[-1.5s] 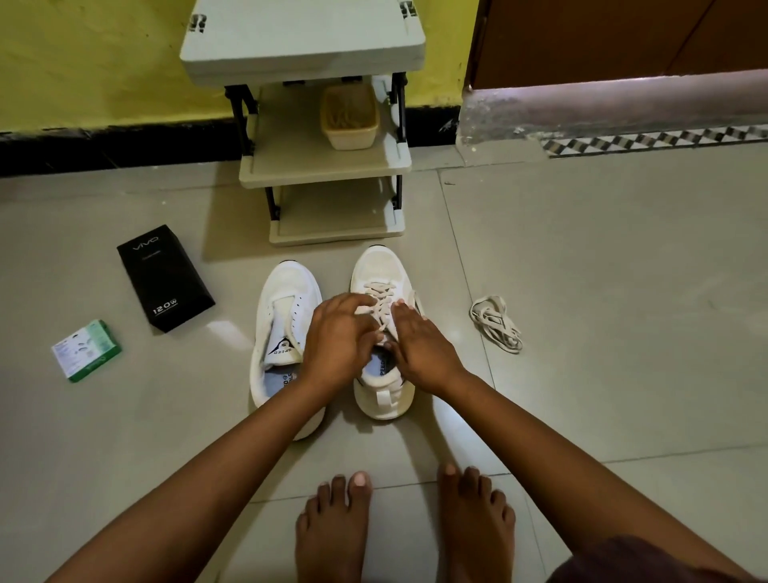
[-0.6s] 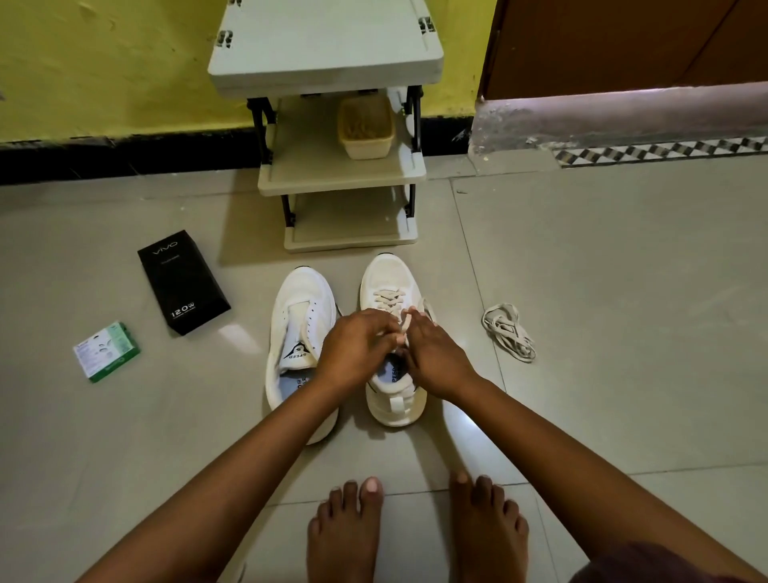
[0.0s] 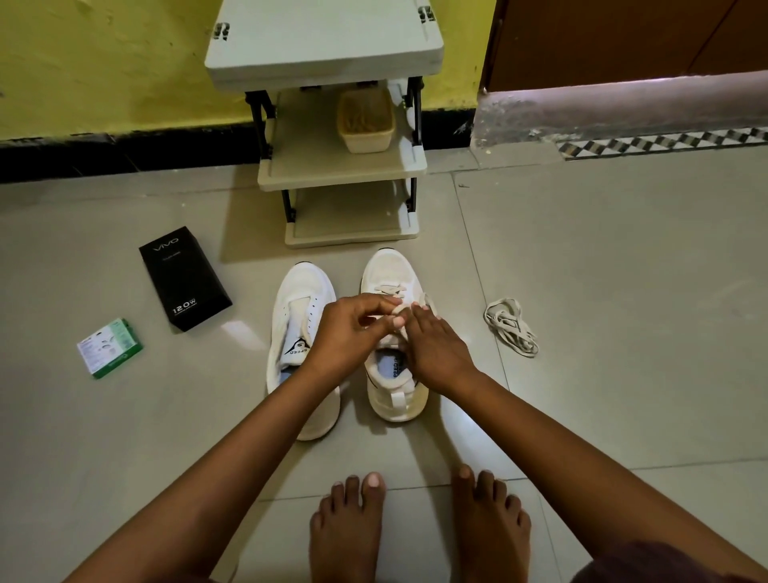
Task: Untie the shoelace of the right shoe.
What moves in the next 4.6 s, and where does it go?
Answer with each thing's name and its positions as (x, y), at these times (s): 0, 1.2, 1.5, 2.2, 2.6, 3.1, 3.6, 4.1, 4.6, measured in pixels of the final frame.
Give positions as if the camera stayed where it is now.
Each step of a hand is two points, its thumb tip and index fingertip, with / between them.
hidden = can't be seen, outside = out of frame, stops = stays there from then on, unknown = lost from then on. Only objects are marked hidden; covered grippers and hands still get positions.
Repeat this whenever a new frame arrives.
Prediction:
white shoelace: (397, 307) (403, 321) (404, 327) (419, 315) (381, 283) (390, 303) stops
left hand: (400, 320)/(404, 306) (391, 346)/(390, 345) (398, 347)/(404, 336) (418, 329)/(419, 323) (362, 271)/(341, 234) (381, 336)/(384, 304) (380, 341)/(383, 310) (384, 341)/(381, 323) (384, 341)/(382, 318)
right hand: (402, 339)/(405, 299) (402, 339)/(407, 299) (398, 338)/(405, 298) (399, 338)/(405, 314) (398, 336)/(410, 307) (413, 311)/(418, 299) (410, 348)/(405, 332) (388, 318)/(395, 328) (406, 342)/(402, 330)

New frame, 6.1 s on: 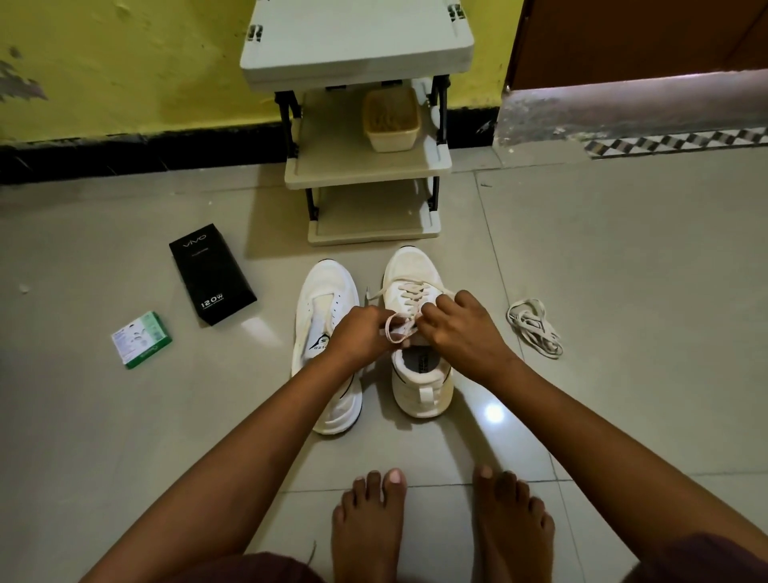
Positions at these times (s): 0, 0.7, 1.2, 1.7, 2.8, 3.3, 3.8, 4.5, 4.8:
white shoelace: (407, 313) (411, 307) (411, 306) (411, 310) (411, 307) (419, 284) (418, 296) (419, 294) (422, 292)
right hand: (437, 327)/(433, 326) (430, 338)/(426, 318) (418, 311)/(423, 318) (417, 323)/(422, 328) (438, 348)/(434, 339) (437, 268)/(431, 256) (430, 332)/(436, 310) (422, 335)/(429, 297) (425, 334)/(431, 296)

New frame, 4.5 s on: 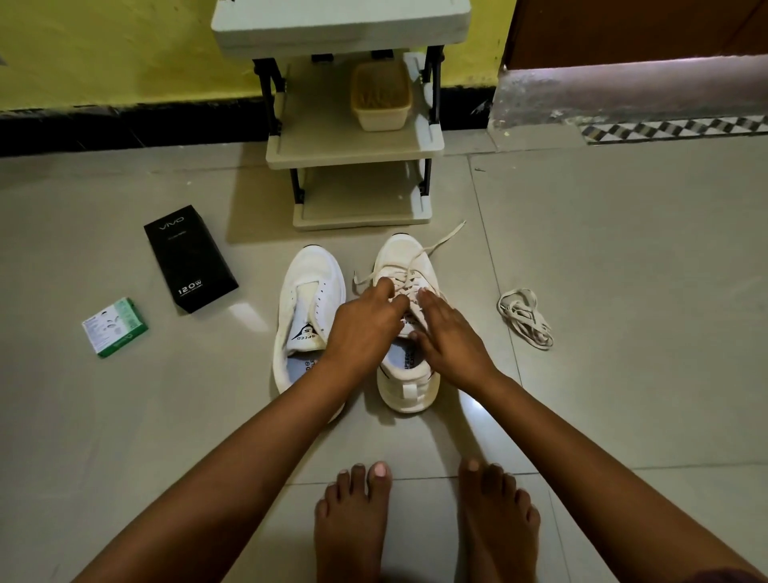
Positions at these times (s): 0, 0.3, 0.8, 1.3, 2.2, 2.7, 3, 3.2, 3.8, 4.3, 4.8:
left hand: (395, 323)/(395, 306) (398, 321)/(391, 322) (388, 319)/(394, 309) (393, 316)/(403, 300) (393, 335)/(393, 328) (402, 317)/(403, 300) (418, 302)/(415, 308) (401, 317)/(405, 296) (389, 328)/(402, 311) (407, 301)/(412, 285) (408, 299)/(413, 300)

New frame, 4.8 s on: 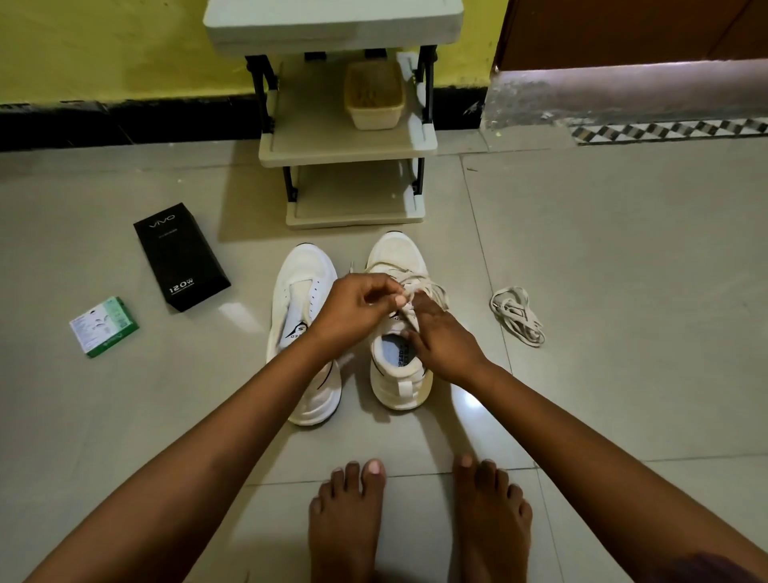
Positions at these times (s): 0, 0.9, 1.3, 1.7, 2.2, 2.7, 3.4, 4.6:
white shoelace: (412, 287) (410, 289) (410, 284) (404, 286) (407, 284) (400, 283) (388, 276) (387, 286)
left hand: (402, 297)/(406, 298) (395, 315)/(400, 292) (404, 292)/(410, 288) (384, 320)/(386, 313) (414, 301)/(420, 299) (394, 323)/(387, 286) (395, 325)/(382, 320) (395, 321)/(387, 314)
right hand: (402, 324)/(410, 291) (400, 323)/(407, 287) (402, 325)/(409, 292) (401, 325)/(405, 288) (402, 326)/(407, 294) (418, 305)/(422, 278) (390, 311)/(400, 298) (397, 338)/(408, 322)

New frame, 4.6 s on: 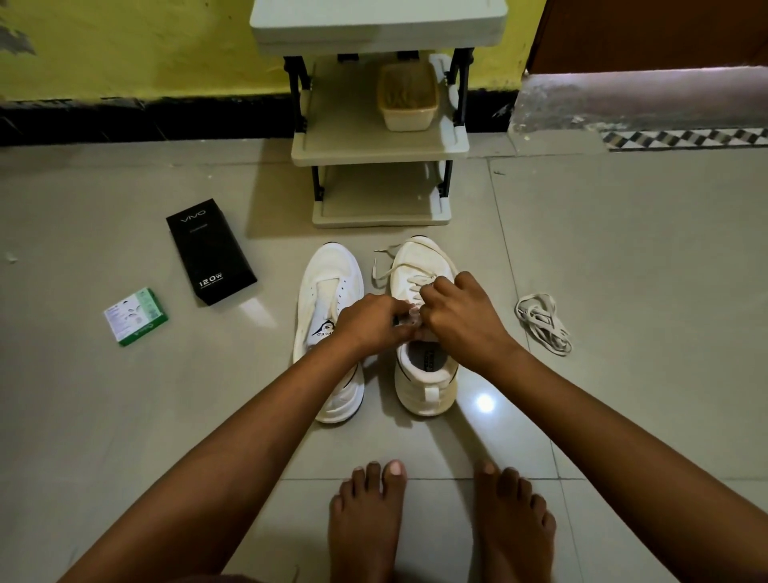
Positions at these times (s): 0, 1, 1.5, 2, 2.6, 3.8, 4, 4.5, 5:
white shoelace: (415, 288) (417, 295) (424, 286) (412, 296) (411, 294) (412, 294) (419, 292) (438, 270) (425, 283)
left hand: (422, 323)/(413, 316) (424, 328)/(412, 311) (423, 327)/(416, 302) (429, 329)/(414, 314) (423, 331)/(415, 309) (425, 329)/(415, 311) (423, 330)/(414, 306) (423, 329)/(415, 300) (411, 310)/(401, 316)
right hand: (423, 341)/(435, 325) (429, 327)/(427, 321) (425, 296)/(422, 286) (435, 353)/(440, 337) (426, 334)/(442, 329) (418, 321)/(421, 303) (429, 302)/(428, 297) (464, 250)/(462, 229) (443, 311)/(442, 295)

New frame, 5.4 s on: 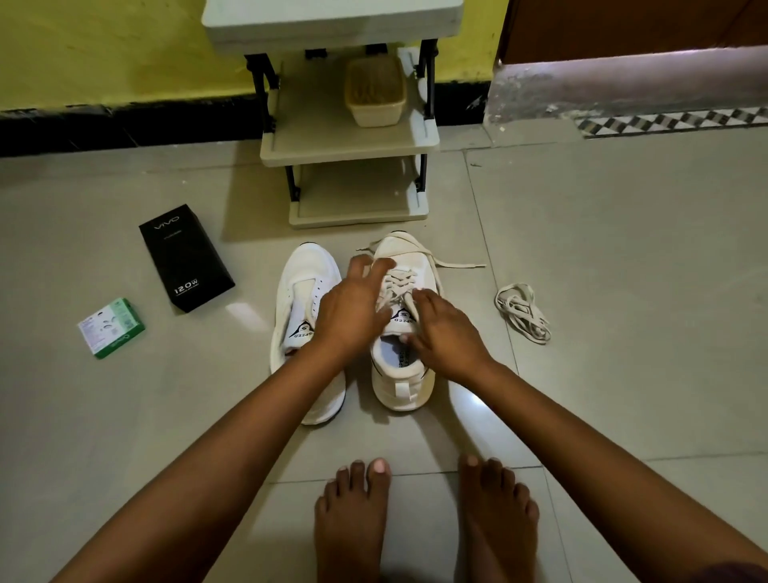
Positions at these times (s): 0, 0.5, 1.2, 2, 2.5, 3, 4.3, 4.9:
white shoelace: (400, 279) (406, 279) (404, 282) (399, 281) (403, 289) (410, 295) (408, 299) (410, 304)
left hand: (388, 303)/(388, 264) (394, 295)/(396, 294) (400, 301)/(405, 293) (393, 298)/(393, 297) (388, 298)/(389, 293) (387, 302)/(394, 290) (389, 305)/(392, 296) (387, 305)/(391, 300)
right hand: (403, 327)/(413, 286) (405, 323)/(418, 284) (405, 325)/(416, 284) (404, 326)/(415, 287) (401, 326)/(414, 292) (396, 325)/(406, 302) stops

